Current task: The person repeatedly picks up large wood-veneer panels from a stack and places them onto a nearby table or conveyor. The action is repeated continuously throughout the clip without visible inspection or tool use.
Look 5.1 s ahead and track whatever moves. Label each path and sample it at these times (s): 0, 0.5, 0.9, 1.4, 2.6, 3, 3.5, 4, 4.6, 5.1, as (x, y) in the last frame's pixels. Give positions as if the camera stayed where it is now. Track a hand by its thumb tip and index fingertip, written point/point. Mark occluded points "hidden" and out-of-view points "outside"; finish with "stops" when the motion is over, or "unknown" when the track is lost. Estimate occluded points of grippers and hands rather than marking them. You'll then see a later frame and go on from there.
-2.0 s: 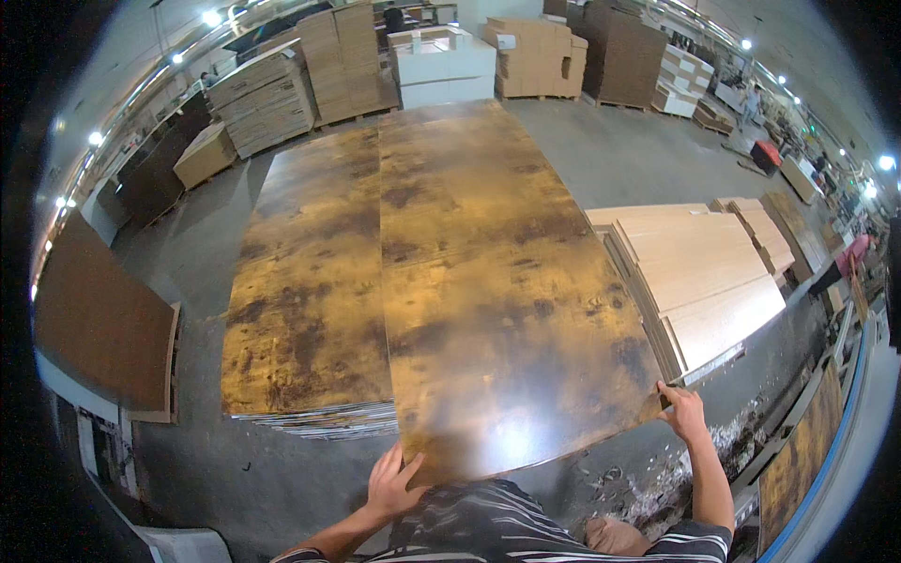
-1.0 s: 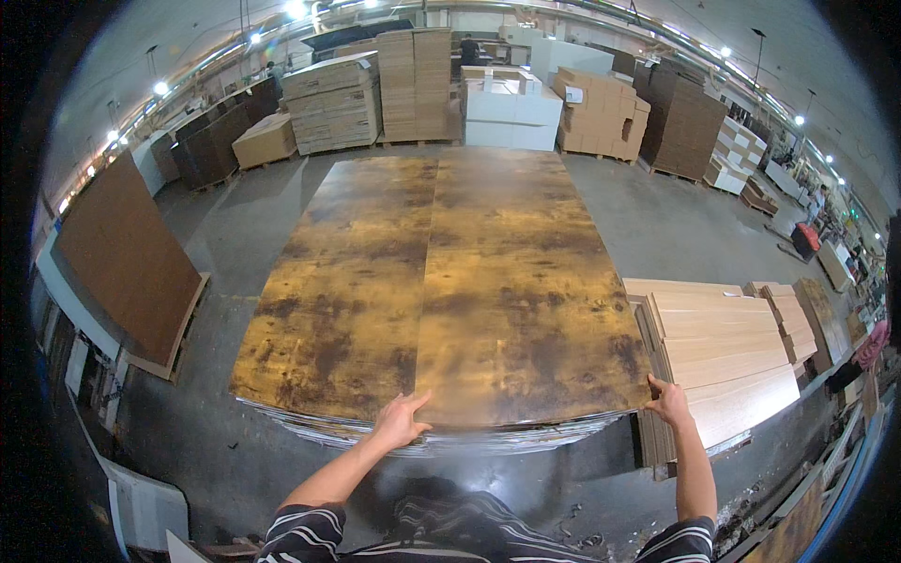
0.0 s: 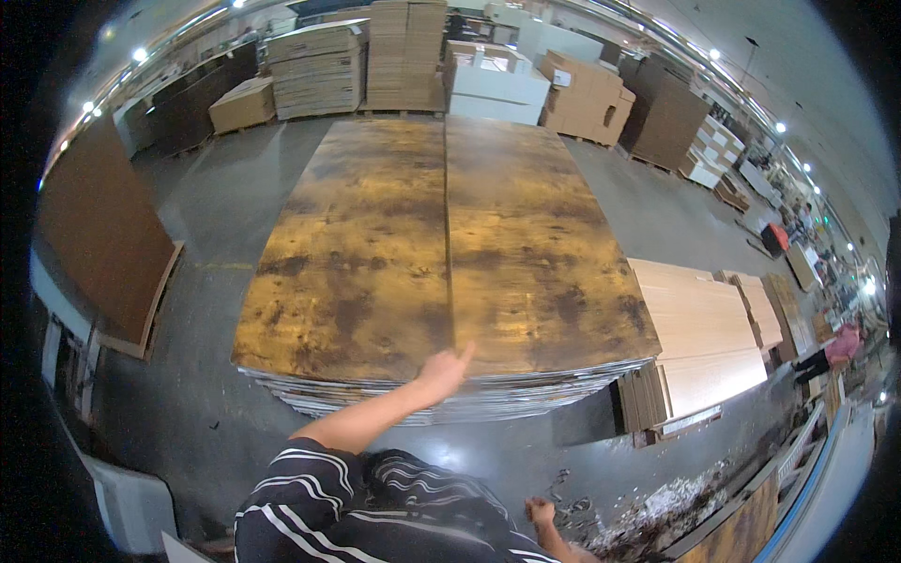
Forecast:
rustic brown wood-veneer panel: (532, 242) (564, 265) stops
rustic brown wood-veneer panel: (739, 532) (739, 532) (739, 532) (739, 532) outside outside outside outside outside (474, 476)
left hand: (456, 375)/(469, 345) (426, 464)/(455, 449) (407, 481)/(422, 480) (374, 429)/(377, 423) (417, 452)/(420, 454) (413, 495)/(425, 497) (452, 558)/(461, 543) (427, 538)/(429, 536) (397, 536)/(406, 538) (414, 385)/(426, 383)
right hand: (528, 502)/(530, 504) (424, 544)/(428, 544) outside/(408, 561) outside outside outside (232, 503)/(238, 498) (190, 501)/(192, 487) (196, 533)/(198, 520) outside

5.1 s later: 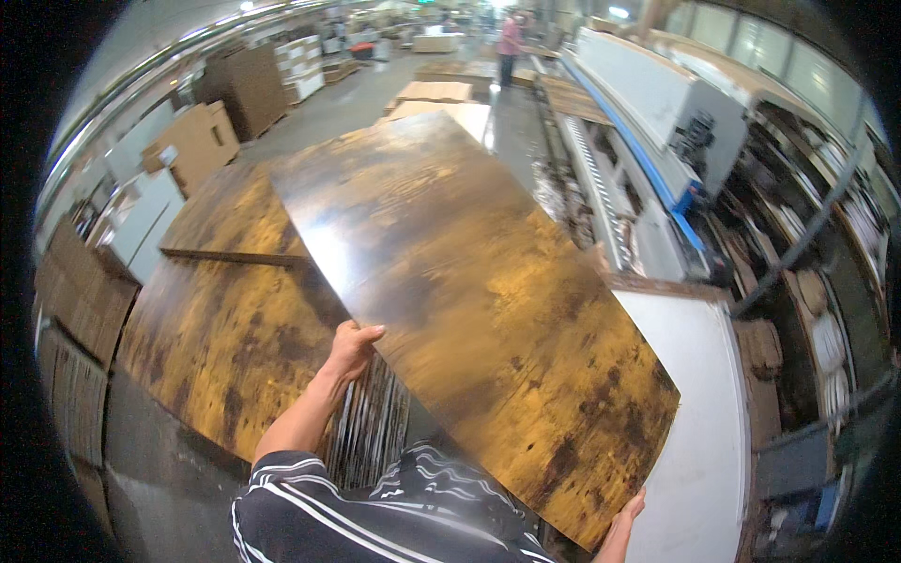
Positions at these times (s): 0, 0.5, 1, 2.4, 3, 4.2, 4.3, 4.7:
rustic brown wood-veneer panel: (472, 296) (383, 267) (332, 221) (313, 174) (309, 181) (310, 194) stops
left hand: (380, 328)/(381, 321) (298, 329)/(293, 343) (304, 309)/(308, 314) (385, 288)/(356, 280) (373, 289)/(343, 281) (413, 199)/(415, 188) (425, 206)/(427, 196) (494, 278)/(513, 271)
right hand: (646, 485)/(635, 489) (630, 350)/(624, 356) (500, 271)/(510, 268) (426, 173)/(402, 161) (413, 176)/(392, 163) (522, 400)/(529, 400) (527, 418)/(536, 417) (539, 454)/(545, 455)

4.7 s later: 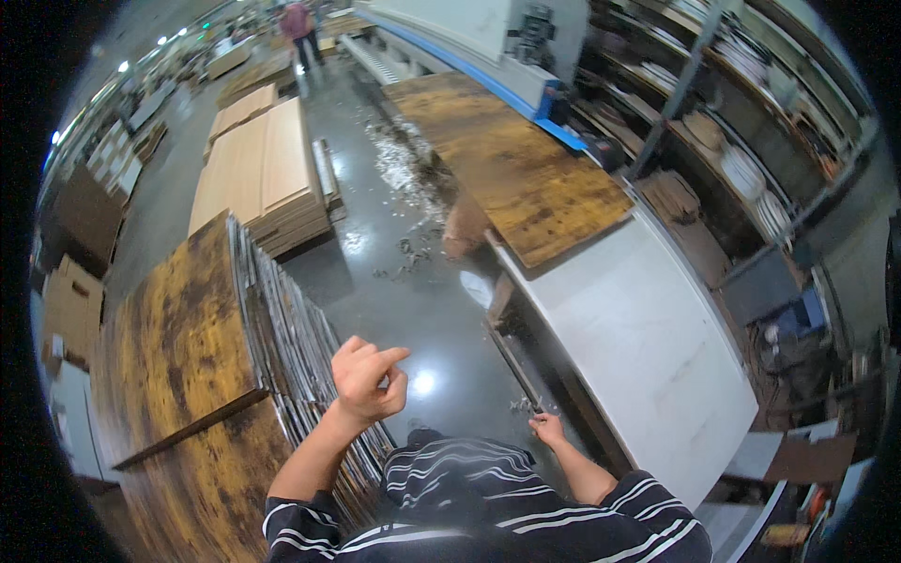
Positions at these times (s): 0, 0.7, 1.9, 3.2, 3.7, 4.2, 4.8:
rustic brown wood-veneer panel: (507, 162) (507, 162) (655, 303) (637, 412) (548, 402) (289, 394) (201, 347)
left hand: (389, 367)/(404, 355) (422, 431)/(420, 427) (430, 423)/(432, 422) (506, 404)/(501, 403) (430, 427)/(426, 416) (283, 474)/(279, 466) (255, 427)/(247, 442)
right hand: (528, 422)/(534, 418) (573, 367)/(573, 365) (616, 423)/(613, 427) (665, 533)/(654, 544) (678, 463)/(669, 473) (607, 302)/(599, 312) (375, 258)/(392, 240)

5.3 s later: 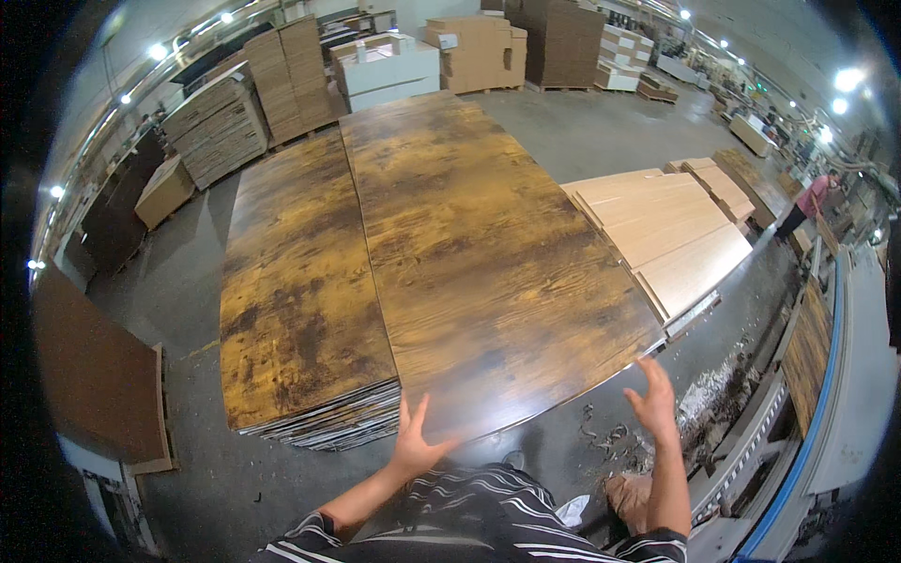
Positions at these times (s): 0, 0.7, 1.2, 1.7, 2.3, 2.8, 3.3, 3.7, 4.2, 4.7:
rustic brown wood-veneer panel: (486, 246) (478, 228) (458, 204) (457, 200) (475, 210) stops
rustic brown wood-veneer panel: (807, 352) (807, 352) (807, 352) (807, 352) (807, 352) (807, 352) (807, 352) (807, 352) (807, 352) outside
left hand: (456, 444)/(427, 394) (447, 413)/(431, 377) (424, 367)/(410, 331) (428, 356)/(415, 320) (425, 352)/(425, 340) (466, 436)/(476, 437) (410, 435)/(413, 431) (391, 456)/(400, 446) (445, 488)/(454, 486) (478, 550)/(492, 554)
right hand: (625, 393)/(637, 362) (635, 315)/(630, 275) (605, 280)/(599, 244) (608, 273)/(603, 239) (520, 492)/(525, 500) (433, 534)/(424, 536) (416, 550)/(412, 548) (365, 562)/(360, 560) outside outside

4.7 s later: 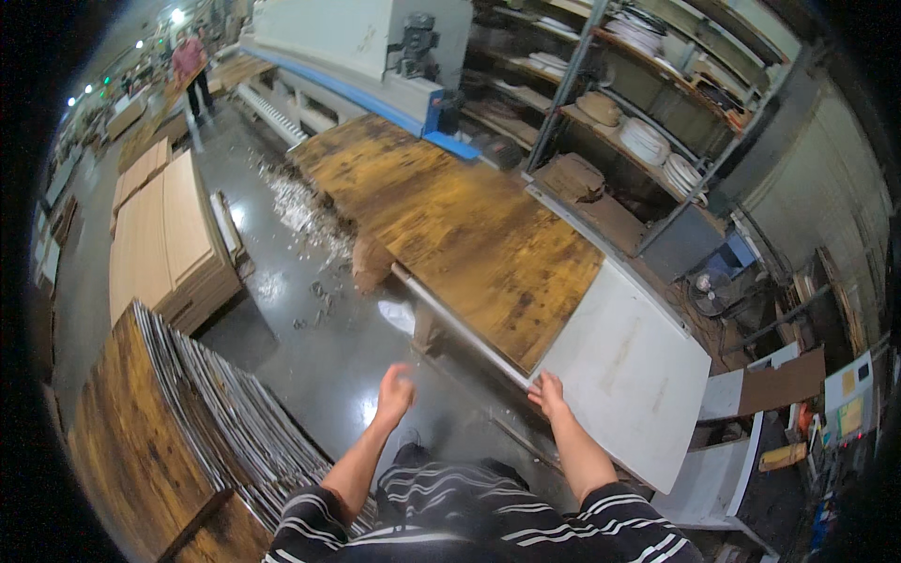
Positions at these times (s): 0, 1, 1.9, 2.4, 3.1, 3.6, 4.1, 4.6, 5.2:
rustic brown wood-veneer panel: (443, 225) (516, 290) (542, 368) (551, 408) (478, 392) (252, 473) (180, 475) (139, 461) (123, 437)
left hand: (408, 388)/(409, 374) (541, 477)/(519, 431) (425, 391)/(409, 393) (458, 416)/(451, 416) (413, 457)/(407, 446) (267, 554)/(266, 557) (223, 553)/(214, 557) (241, 506)/(229, 537) (300, 481)/(277, 501)
right hand: (540, 368)/(542, 372) (593, 414)/(589, 418) (620, 517)/(614, 521) (651, 519)/(649, 529) (640, 441)/(635, 450) (550, 326)/(550, 338) (366, 277)/(369, 278) (267, 394)/(265, 392) (195, 295)/(168, 300)

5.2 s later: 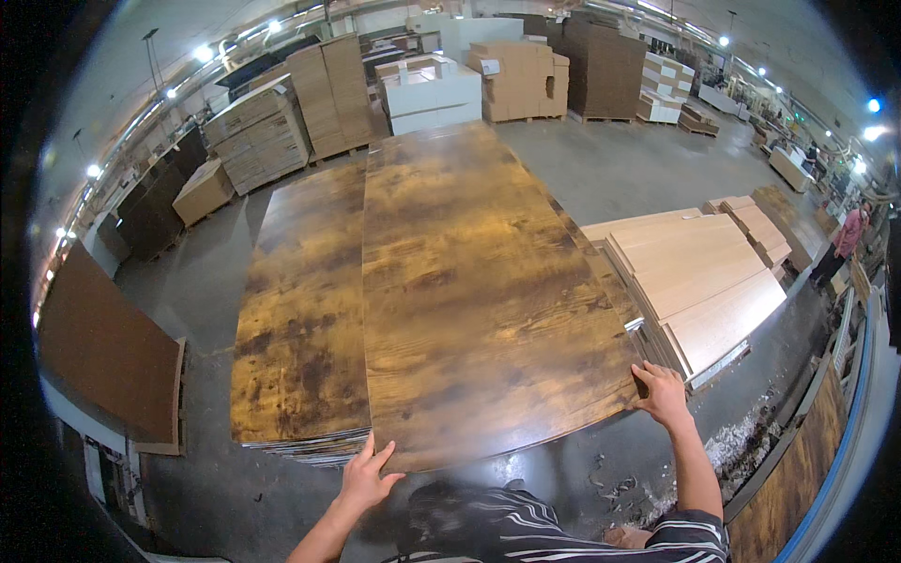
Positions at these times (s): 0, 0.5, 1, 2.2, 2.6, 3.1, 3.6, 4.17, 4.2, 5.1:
rustic brown wood-veneer panel: (486, 289) (483, 259) (480, 268) (486, 244) stops
rustic brown wood-veneer panel: (795, 472) (795, 472) (795, 472) (795, 472) (795, 472) outside outside outside outside outside
left hand: (404, 477)/(394, 445) (426, 419)/(412, 386) (416, 410)/(406, 374) (392, 510)/(417, 512) outside outside outside outside outside outside
right hand: (637, 403)/(636, 365) (625, 346)/(625, 307) (613, 337)/(615, 298) outside outside outside outside outside outside (213, 555)/(218, 548)

